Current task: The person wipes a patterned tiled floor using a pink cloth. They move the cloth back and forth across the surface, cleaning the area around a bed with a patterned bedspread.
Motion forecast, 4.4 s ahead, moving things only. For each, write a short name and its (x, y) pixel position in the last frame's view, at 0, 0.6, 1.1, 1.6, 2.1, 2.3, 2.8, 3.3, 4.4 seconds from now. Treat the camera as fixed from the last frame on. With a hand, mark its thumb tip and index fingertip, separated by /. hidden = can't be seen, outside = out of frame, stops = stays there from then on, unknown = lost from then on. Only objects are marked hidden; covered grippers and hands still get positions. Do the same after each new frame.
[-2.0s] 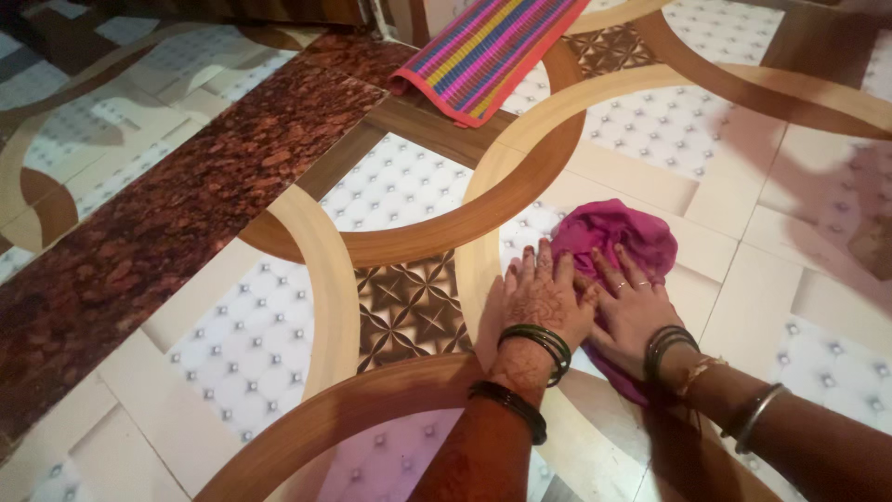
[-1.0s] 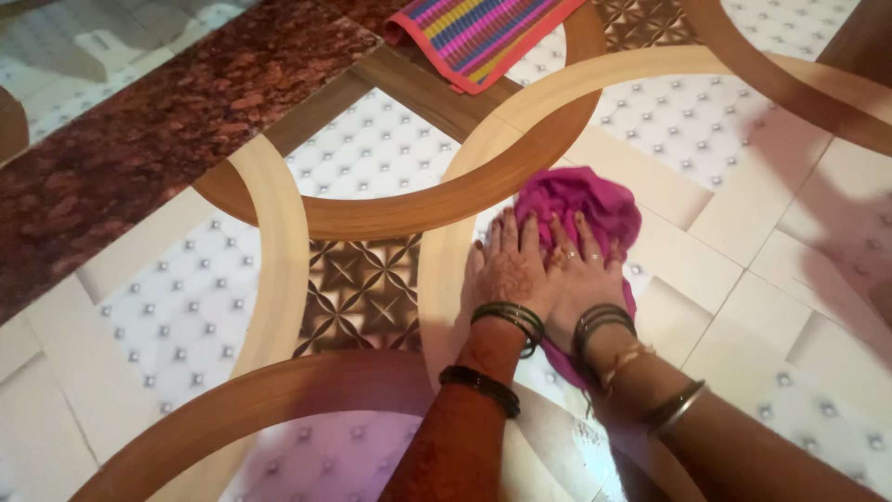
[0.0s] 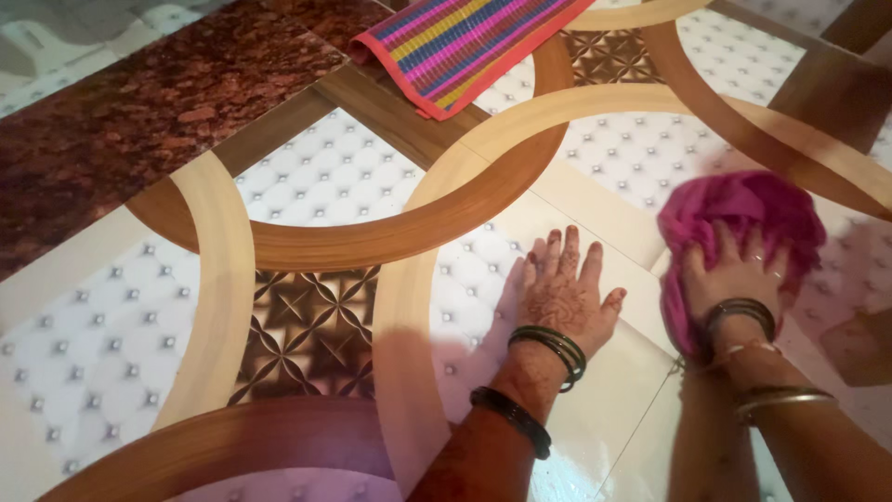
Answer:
pink cloth: (736, 230) (641, 251) (481, 276) (576, 219) (710, 240) (713, 263) (684, 191) (579, 127) (398, 225)
left hand: (621, 290)/(593, 239) (548, 296)/(522, 247) (448, 286)/(416, 250) (511, 286)/(480, 239) (576, 303)/(552, 246) (550, 304)/(529, 253) (555, 281)/(532, 231) (496, 217)/(471, 180) (383, 254)/(350, 223)
right hand: (688, 243)/(721, 213) (566, 280)/(596, 238) (440, 368)/(446, 302) (553, 256)/(568, 213) (666, 266)/(701, 234) (663, 293)/(725, 261) (634, 202)/(683, 180) (523, 153)/(562, 116) (402, 300)/(399, 254)

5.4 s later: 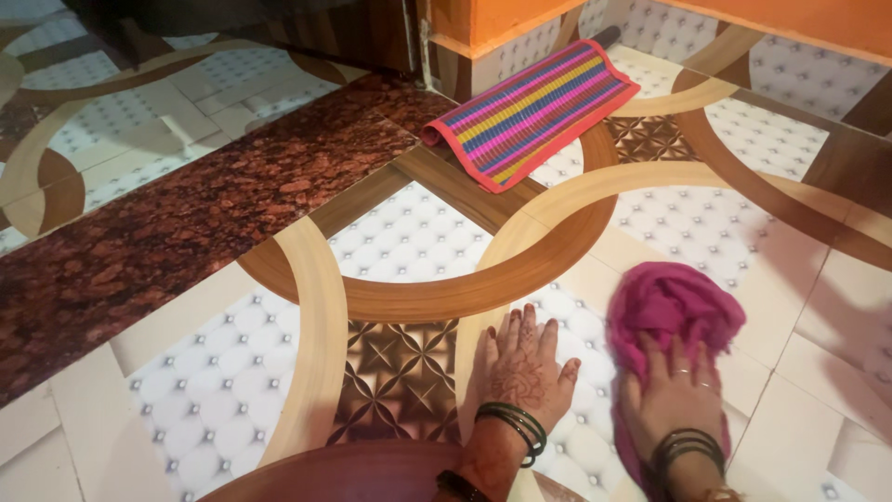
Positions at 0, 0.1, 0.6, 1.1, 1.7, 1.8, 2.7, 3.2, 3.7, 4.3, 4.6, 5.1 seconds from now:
pink cloth: (669, 325) (645, 323) (563, 321) (573, 241) (631, 183) (647, 175) (785, 253) (709, 296) (569, 306) (596, 243) (645, 202) (616, 167)
left hand: (576, 363)/(549, 317) (573, 358)/(546, 315) (564, 326)/(535, 285) (591, 273)/(565, 238) (653, 235)/(630, 199) (659, 235)/(637, 196) (703, 328)/(678, 285) (625, 360)/(603, 312) (551, 348)/(525, 306) (571, 299)/(547, 264) (606, 274)/(581, 239) (579, 268)/(552, 230)
right hand: (629, 371)/(652, 331) (604, 375)/(621, 325) (532, 422)/(524, 362) (583, 296)/(577, 257) (628, 209)/(632, 182) (638, 204)/(645, 179) (744, 276)/(776, 252) (657, 334)/(680, 300) (543, 383)/(550, 337) (584, 285)/(585, 244) (626, 234)/(638, 199) (587, 208)/(595, 170)

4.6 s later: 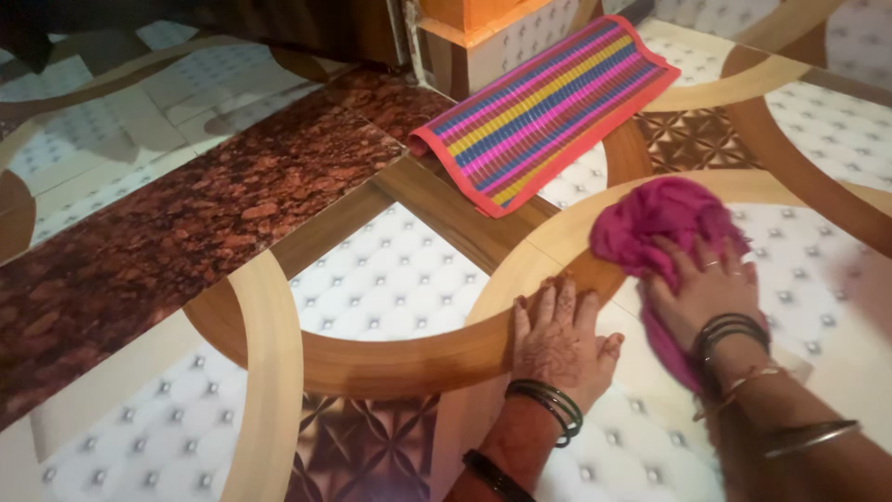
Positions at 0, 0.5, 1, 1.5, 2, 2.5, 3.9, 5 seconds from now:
pink cloth: (669, 240) (635, 194) (493, 227) (528, 240) (556, 317) (447, 416) (666, 367) outside
left hand: (618, 341)/(589, 292) (585, 328)/(554, 280) (523, 348)/(475, 301) (542, 390)/(490, 346) (553, 468)/(496, 412) outside outside/(527, 479) outside
right hand: (645, 279)/(660, 235) (598, 242)/(609, 196) (477, 284)/(474, 239) (530, 288)/(519, 242) (539, 379)/(534, 323) outside/(431, 434) (659, 421)/(664, 362) outside

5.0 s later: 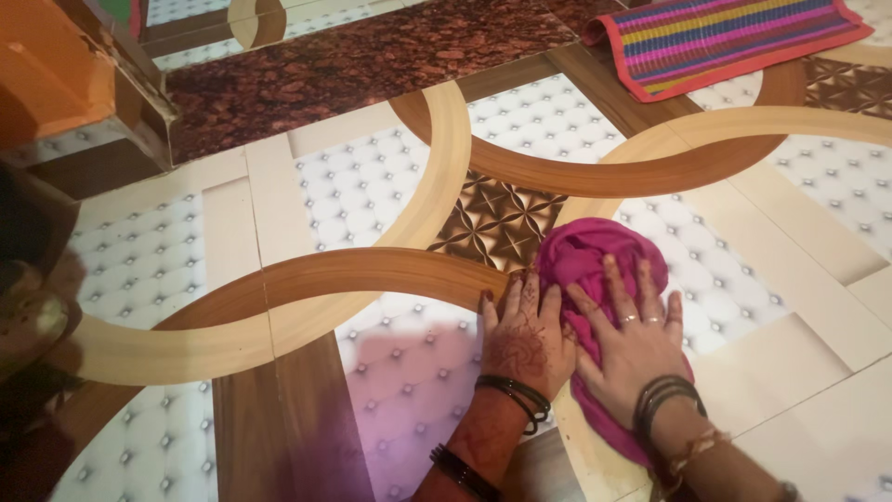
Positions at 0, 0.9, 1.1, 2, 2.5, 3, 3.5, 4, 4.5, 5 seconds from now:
pink cloth: (602, 279) (734, 282) (721, 261) (515, 128) (518, 117) (539, 120) (455, 186) (433, 254) (456, 288) (516, 241)
left hand: (571, 327)/(551, 281) (578, 328)/(561, 282) (571, 297)/(552, 257) (496, 200)/(467, 168) (492, 229)/(462, 195) (488, 241)/(453, 212) (468, 290)/(427, 256) (480, 362)/(437, 320) (480, 354)/(431, 313) (522, 372)/(472, 327)
right hand: (572, 343)/(564, 270) (702, 320)/(747, 285) (673, 289)/(718, 254) (489, 166)/(498, 130) (510, 150)/(521, 117) (526, 157)/(539, 124) (457, 237)/(452, 193) (459, 311)/(438, 265) (488, 353)/(457, 300) (523, 283)/(521, 240)

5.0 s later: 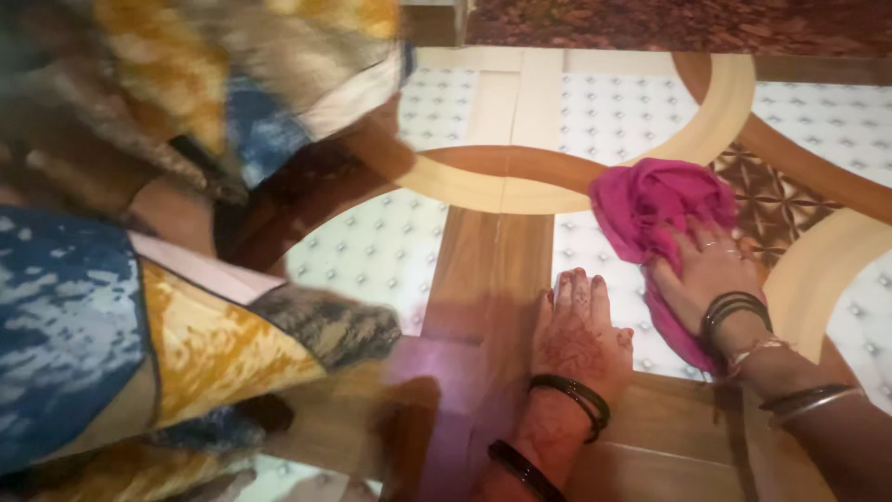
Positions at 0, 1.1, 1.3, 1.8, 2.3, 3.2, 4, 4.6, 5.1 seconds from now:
pink cloth: (663, 223) outside outside outside (805, 317) outside (757, 341) (743, 249) (659, 295)
left hand: (626, 330)/(594, 275) (824, 412)/(773, 335) (843, 409)/(796, 333) (799, 378)/(765, 312) (727, 364)/(711, 316) (776, 421)/(740, 347) (688, 391)/(662, 344) (672, 396)/(639, 331) (647, 405)/(606, 343)
right hand: (654, 262)/(667, 225) outside outside (836, 353)/(880, 315) (741, 359)/(766, 309) outside (686, 381)/(717, 335) (668, 283)/(700, 237) (632, 362)/(629, 301)

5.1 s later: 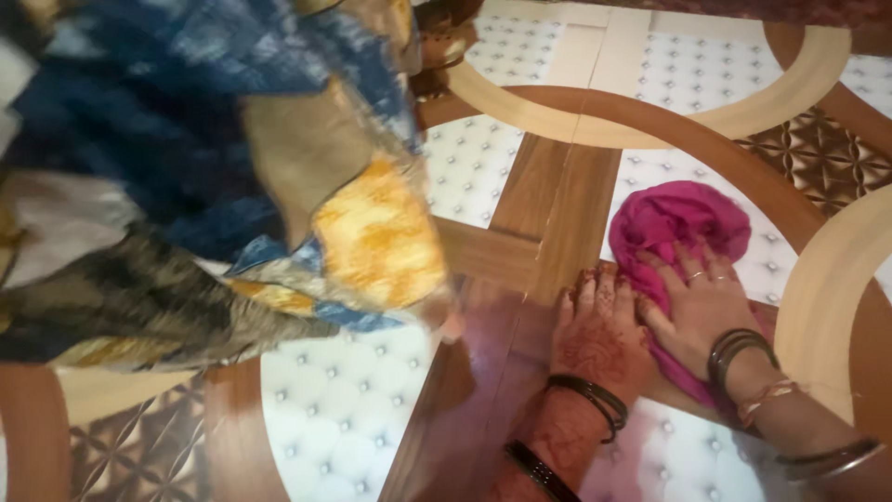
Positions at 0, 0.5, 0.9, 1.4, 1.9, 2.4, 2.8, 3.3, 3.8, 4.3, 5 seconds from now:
pink cloth: (677, 243) (600, 298) (593, 319) (769, 329) (828, 376) (689, 392) (683, 416) (682, 422) (758, 468) outside outside
left hand: (648, 328)/(620, 273) (567, 385)/(542, 330) (557, 409)/(522, 345) (645, 416)/(613, 346) (650, 434)/(619, 359) (620, 464)/(610, 393) (652, 501)/(629, 414) outside/(622, 422) outside/(720, 467) outside outside
right hand: (643, 300)/(649, 248) (575, 370)/(579, 314) (572, 382)/(579, 329) (731, 361)/(776, 329) (756, 389)/(818, 372) (628, 443)/(664, 390) (646, 490)/(676, 432) (636, 500)/(662, 432) outside/(766, 475) outside outside

